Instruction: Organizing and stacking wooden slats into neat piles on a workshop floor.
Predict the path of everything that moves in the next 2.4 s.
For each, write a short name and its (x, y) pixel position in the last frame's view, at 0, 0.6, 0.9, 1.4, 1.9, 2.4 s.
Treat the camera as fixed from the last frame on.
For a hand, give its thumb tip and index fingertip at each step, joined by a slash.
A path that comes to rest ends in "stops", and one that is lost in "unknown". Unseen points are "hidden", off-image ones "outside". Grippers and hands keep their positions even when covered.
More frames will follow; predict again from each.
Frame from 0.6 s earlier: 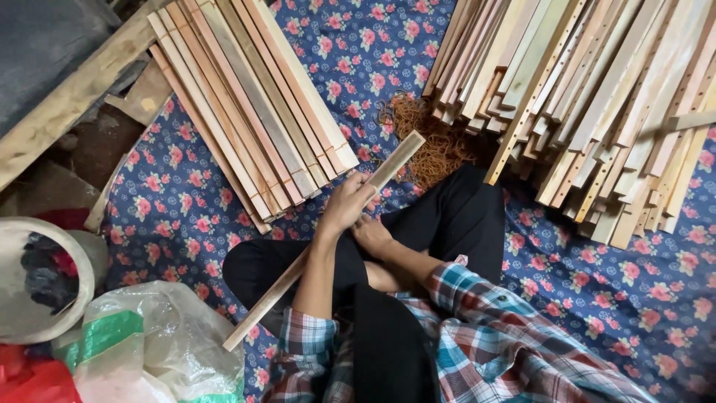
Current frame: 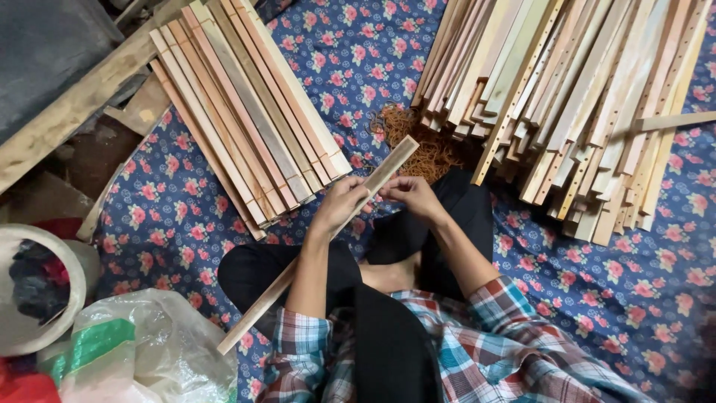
thin bundle of wooden slats: (318, 245) (321, 248) (320, 251) (319, 255) (312, 257) (300, 266)
brown rubber band: hidden (392, 193) (405, 187) (435, 153) (400, 173) (379, 213)
left hand: (369, 192)/(373, 189) (376, 198)/(380, 193) (376, 200)/(381, 193) (378, 207)/(383, 200) (379, 206)/(382, 198) (371, 187)/(366, 196)
right hand: (381, 193)/(380, 190) (399, 179)/(398, 178) (415, 171)/(411, 170) (439, 152)/(440, 136) (398, 175)/(394, 162) (381, 247)/(384, 246)

